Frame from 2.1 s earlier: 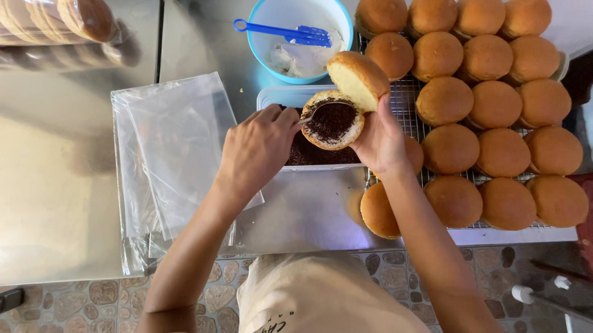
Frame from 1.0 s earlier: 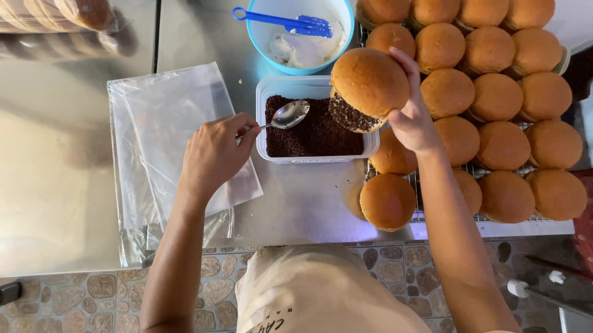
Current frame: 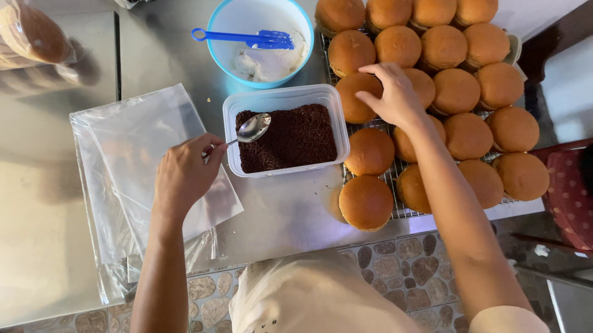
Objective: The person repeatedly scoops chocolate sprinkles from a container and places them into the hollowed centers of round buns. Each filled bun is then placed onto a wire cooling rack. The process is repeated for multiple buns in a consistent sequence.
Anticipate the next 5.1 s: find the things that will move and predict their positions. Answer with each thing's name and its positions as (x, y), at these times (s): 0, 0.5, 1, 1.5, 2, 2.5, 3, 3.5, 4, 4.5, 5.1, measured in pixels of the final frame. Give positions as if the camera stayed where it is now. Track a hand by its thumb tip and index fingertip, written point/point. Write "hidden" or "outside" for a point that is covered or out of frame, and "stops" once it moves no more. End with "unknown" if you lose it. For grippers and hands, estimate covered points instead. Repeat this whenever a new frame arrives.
metal spoon: (238, 138) (265, 127) (297, 143) (280, 143) (247, 130) (264, 114) (284, 152) (272, 119) (273, 119) (237, 137) (247, 141)
round sliced bun: (369, 152) (366, 147) (392, 122) (365, 106) (338, 103) (298, 106) (336, 96) (301, 101) (299, 105) (298, 111) (346, 108)
left hand: (223, 148)/(223, 148) (252, 133)/(248, 136) (285, 146)/(284, 152) (265, 146)/(263, 148) (233, 137)/(229, 140) (244, 122)/(246, 125) (271, 152)/(271, 156) (259, 128)/(255, 129) (257, 128)/(251, 130) (218, 145)/(218, 146) (232, 148)/(229, 151)
right hand: (357, 95)/(360, 71) (363, 162)/(381, 133) (418, 139)/(392, 118) (393, 117)/(366, 101) (365, 105)/(355, 88) (341, 91)/(310, 86) (386, 85)/(348, 72) (347, 86)/(316, 77) (354, 90)/(315, 81) (347, 120)/(339, 67) (400, 81)/(384, 72)

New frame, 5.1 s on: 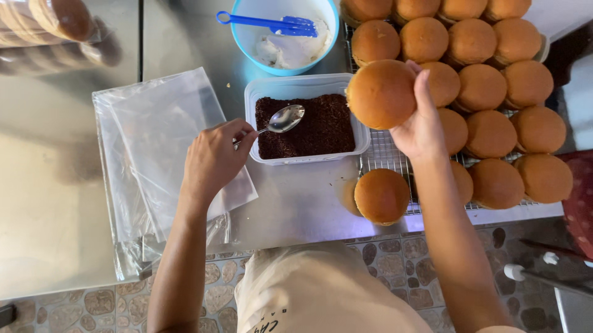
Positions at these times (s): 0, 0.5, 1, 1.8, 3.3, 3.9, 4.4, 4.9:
metal spoon: (268, 129) (280, 132) (283, 128) (315, 141) (302, 143) (289, 104) (282, 111) (250, 119)
round sliced bun: (382, 94) (403, 141) (393, 149) stops
round sliced bun: (382, 196) (382, 196) (380, 199) (401, 116) (360, 101) (329, 93) (335, 93) (338, 88)
left hand: (253, 135)/(249, 138) (266, 138)/(265, 139) (270, 134)/(268, 135) (307, 142)/(310, 140) (289, 142)/(289, 145) (277, 110)/(276, 108) (263, 117)/(261, 116) (228, 127)/(232, 127)
right hand: (428, 74)/(410, 65) (384, 144)/(395, 107) (382, 214)/(403, 181) (433, 126)/(400, 109) (397, 93)/(378, 81) (367, 79)/(345, 69) (378, 84)/(354, 57) (358, 112)/(363, 54)

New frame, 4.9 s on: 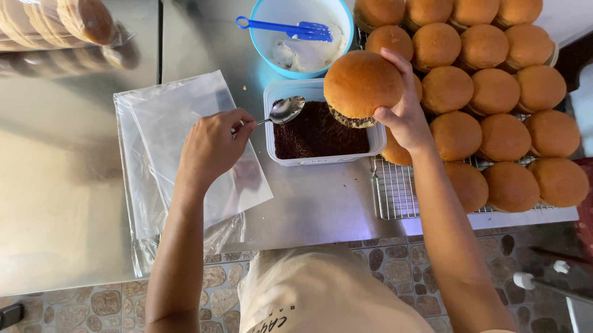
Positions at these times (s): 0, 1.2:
metal spoon: (270, 118) (329, 125)
round sliced bun: (362, 87) (413, 189)
left hand: (248, 125)/(251, 126) (306, 116)/(310, 103)
right hand: (379, 111)/(384, 56) (418, 193)/(440, 203)

